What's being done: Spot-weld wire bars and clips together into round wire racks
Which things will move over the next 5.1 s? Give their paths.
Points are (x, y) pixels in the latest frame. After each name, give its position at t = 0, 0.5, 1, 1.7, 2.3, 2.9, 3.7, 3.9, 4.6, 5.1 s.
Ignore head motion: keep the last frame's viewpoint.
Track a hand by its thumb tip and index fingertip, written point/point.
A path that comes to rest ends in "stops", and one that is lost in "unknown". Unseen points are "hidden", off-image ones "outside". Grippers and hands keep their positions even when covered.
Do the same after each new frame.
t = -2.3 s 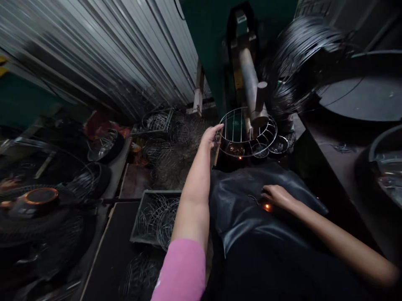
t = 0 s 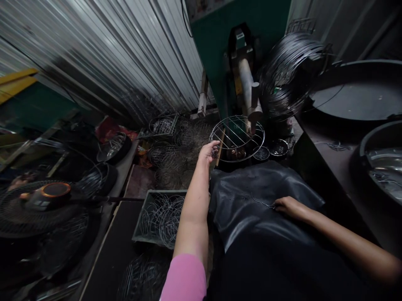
round wire rack: (237, 139) (238, 139) (238, 136) (238, 133) (241, 132) (241, 131) stops
small bent wire clip: (272, 206) (278, 188) (266, 166) (256, 132) (255, 134) (254, 129) (252, 130) (251, 131) (253, 130) hidden
right hand: (276, 208)/(275, 211) (283, 194)/(275, 192) (269, 171)/(272, 173) (260, 140)/(259, 142) (256, 143)/(255, 145) (255, 138)/(255, 141) (254, 140)/(251, 140) (253, 142)/(251, 143) (255, 139)/(254, 141) (262, 155)/(260, 153)

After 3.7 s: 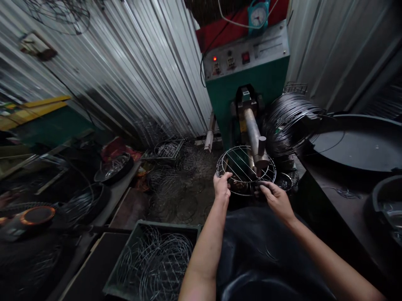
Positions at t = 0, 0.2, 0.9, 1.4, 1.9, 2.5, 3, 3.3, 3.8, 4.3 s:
round wire rack: (246, 171) (247, 171) (248, 170) (247, 169) (243, 175) (243, 178) (243, 177) (242, 178) (241, 179) (243, 175)
small bent wire clip: (269, 253) (269, 253) (269, 253) (269, 253) (269, 253) (290, 248) (285, 254) (283, 257) (282, 244) (259, 195)
left hand: (231, 172)/(225, 172) (233, 171)/(226, 172) (234, 171)/(227, 171) (227, 165)/(225, 170) (226, 172)/(219, 172) (224, 174)/(220, 178) (224, 177)/(221, 181) (224, 178)/(220, 180) (224, 179)/(219, 180) (228, 178)/(219, 172)
right hand: (259, 185)/(256, 183) (258, 187)/(256, 186) (260, 184)/(258, 183) (267, 200)/(264, 197) (272, 250)/(267, 253) (288, 245)/(287, 246) (287, 257)/(285, 260) (286, 259)/(283, 261) (283, 242)/(286, 244) (259, 193)/(257, 193)

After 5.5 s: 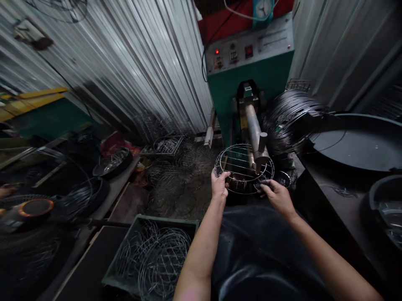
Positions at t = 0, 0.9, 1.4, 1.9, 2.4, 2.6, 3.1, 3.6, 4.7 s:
right hand: (260, 183)/(260, 184) (260, 180)/(259, 181) (287, 207)/(282, 206) (289, 208)/(282, 205) (259, 186)/(255, 185) (258, 185)/(254, 184) (258, 182)/(255, 183) (260, 183)/(257, 182) (280, 202)/(277, 197)

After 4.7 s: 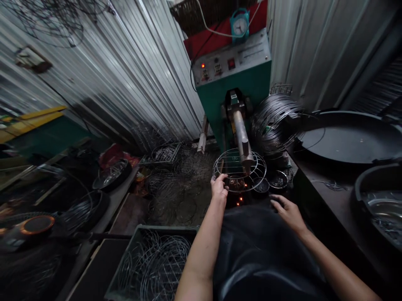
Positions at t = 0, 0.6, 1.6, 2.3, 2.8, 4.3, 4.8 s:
round wire rack: (239, 171) (240, 173) hidden (247, 187) stops
right hand: (271, 200)/(268, 196) (285, 221)/(281, 218) (283, 210)/(280, 207) (257, 191)/(258, 193) (258, 191)/(258, 192) (256, 189)/(256, 189) (252, 180)/(252, 182)

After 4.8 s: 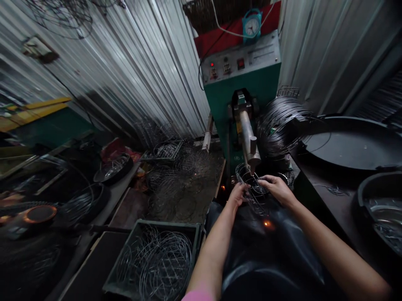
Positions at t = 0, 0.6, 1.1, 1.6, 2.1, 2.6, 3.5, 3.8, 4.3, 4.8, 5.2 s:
left hand: (250, 186)/(247, 185) (248, 181)/(249, 184) (246, 180)/(248, 187) (241, 174)/(246, 183) (249, 202)/(243, 183) (249, 198)/(246, 185) (253, 196)/(245, 181) (254, 197)/(246, 182) (253, 196)/(246, 181) (254, 194)/(246, 182) (252, 192)/(245, 181)
right hand: (256, 180)/(256, 182) (261, 185)/(261, 188) (265, 195)/(264, 197) (256, 180)/(256, 182) (267, 199)/(266, 202) (263, 191)/(262, 194) (263, 188)/(262, 190) (262, 185)/(261, 186) (259, 183)/(260, 187) (263, 189)/(260, 190) (262, 188)/(260, 188)

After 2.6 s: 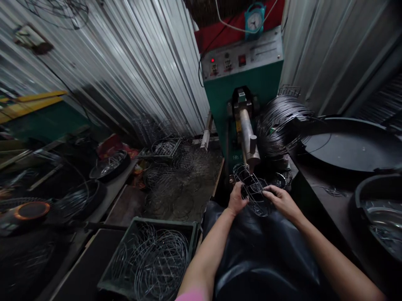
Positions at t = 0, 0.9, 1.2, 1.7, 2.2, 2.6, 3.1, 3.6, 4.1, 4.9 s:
left hand: (247, 197)/(245, 184) (252, 195)/(244, 181) (252, 197)/(245, 181) (252, 195)/(245, 181) (252, 193)/(244, 181) (251, 191)/(244, 180) (249, 188)/(244, 182) (248, 188)/(246, 185) (248, 185)/(247, 186) (245, 184)/(247, 188)
right hand: (262, 191)/(261, 193) (262, 188)/(261, 190) (261, 184)/(260, 186) (258, 183)/(259, 186) (262, 189)/(259, 190) (261, 188)/(259, 188) (261, 184)/(260, 188) (260, 188)/(257, 189) (257, 182)/(254, 184) (261, 187)/(259, 188)

